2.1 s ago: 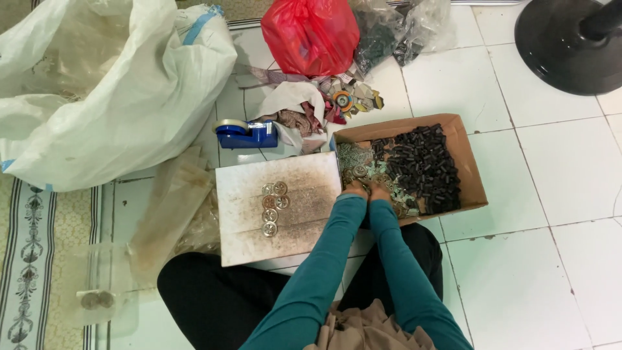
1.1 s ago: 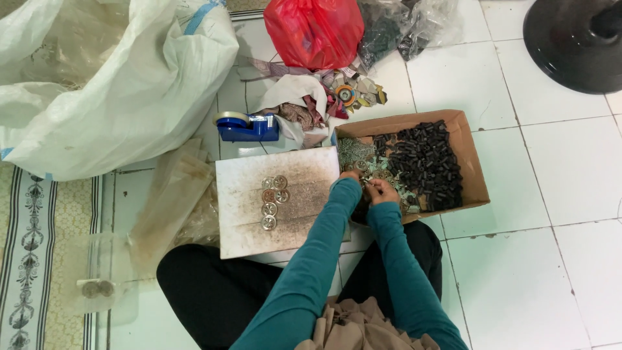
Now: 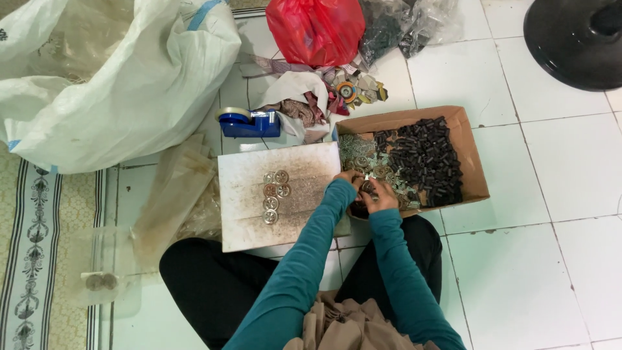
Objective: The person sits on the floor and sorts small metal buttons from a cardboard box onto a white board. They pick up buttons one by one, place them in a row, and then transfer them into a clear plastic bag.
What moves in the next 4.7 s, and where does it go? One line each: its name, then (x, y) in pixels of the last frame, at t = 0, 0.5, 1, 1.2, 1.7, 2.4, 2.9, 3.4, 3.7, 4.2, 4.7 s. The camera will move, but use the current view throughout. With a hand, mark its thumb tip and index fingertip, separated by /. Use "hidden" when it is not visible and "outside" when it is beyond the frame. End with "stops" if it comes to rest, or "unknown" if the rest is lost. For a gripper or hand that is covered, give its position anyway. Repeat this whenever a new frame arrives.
round silver metal button: (367, 184) (365, 186) (301, 201) (282, 204) stops
round silver metal button: hidden hidden hidden hidden hidden hidden (371, 186) (348, 190) (280, 213) (271, 217) hidden
left hand: (366, 179)/(367, 179) (364, 185)/(362, 184) (303, 201)/(298, 199) (284, 205)/(280, 202) (282, 204)/(276, 199) (364, 188)/(362, 182) (364, 192)/(362, 187) (350, 190)/(349, 187) (280, 213)/(277, 212) (274, 214)/(268, 211) (295, 205)/(292, 203)
right hand: (363, 192)/(370, 176) (361, 191)/(368, 176) (306, 199)/(306, 191) (291, 200)/(290, 193) (289, 196)/(289, 191) (370, 184)/(368, 182) (369, 183)/(370, 182) (356, 186)/(356, 185) (290, 207)/(290, 203) (281, 206)/(281, 204) (303, 195)/(306, 193)

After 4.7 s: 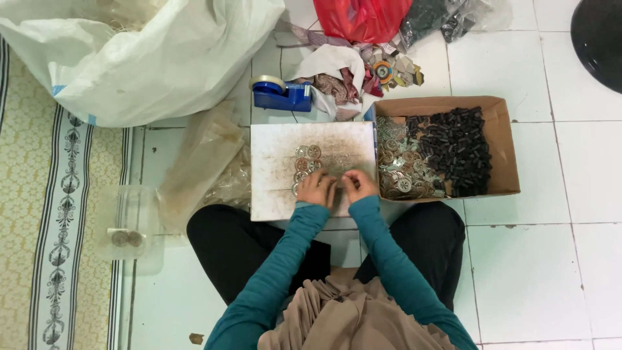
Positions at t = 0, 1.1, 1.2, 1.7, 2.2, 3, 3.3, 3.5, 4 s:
round silver metal button: hidden hidden (404, 179) (373, 162) (319, 136) (323, 147) stops
left hand: (336, 184)/(333, 182) (397, 173)/(395, 175) (398, 177)/(396, 175) (373, 156)/(369, 154) (317, 140)/(313, 130) (224, 192)/(209, 178) (216, 200)/(211, 193) (220, 198)/(199, 185) (212, 191)/(208, 195)
right hand: (344, 175)/(346, 173) (406, 180)/(405, 179) (404, 182)/(408, 179) (374, 158)/(377, 154) (323, 132)/(325, 129) (251, 171)/(247, 167) (244, 189)/(242, 185) stops

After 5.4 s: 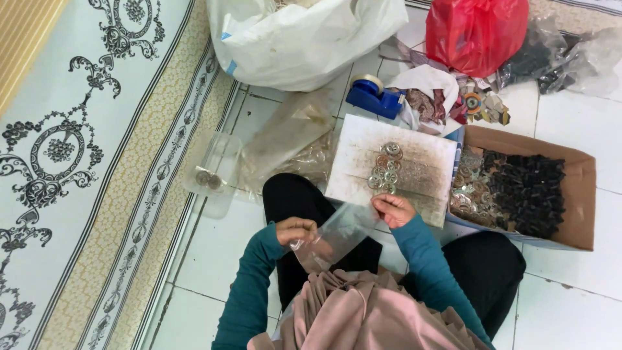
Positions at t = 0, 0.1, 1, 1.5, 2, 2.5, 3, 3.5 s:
small clear plastic bag: (335, 236) (333, 233) (313, 198) (334, 191) (343, 166) (351, 156) (361, 156) (339, 149)
left hand: (314, 235)/(309, 236) (316, 231)/(313, 233) (340, 194)/(337, 177) (335, 187)/(340, 176) (358, 165)/(364, 164) (349, 158)/(361, 147) (352, 158)/(364, 146) (336, 151)/(348, 136)
right hand: (376, 202)/(371, 198) (379, 200)/(367, 199) (345, 218)/(348, 213) (368, 187)/(371, 191) (389, 149)/(393, 140) (405, 145)/(406, 144) (375, 154)/(372, 148) (396, 158)/(402, 148)

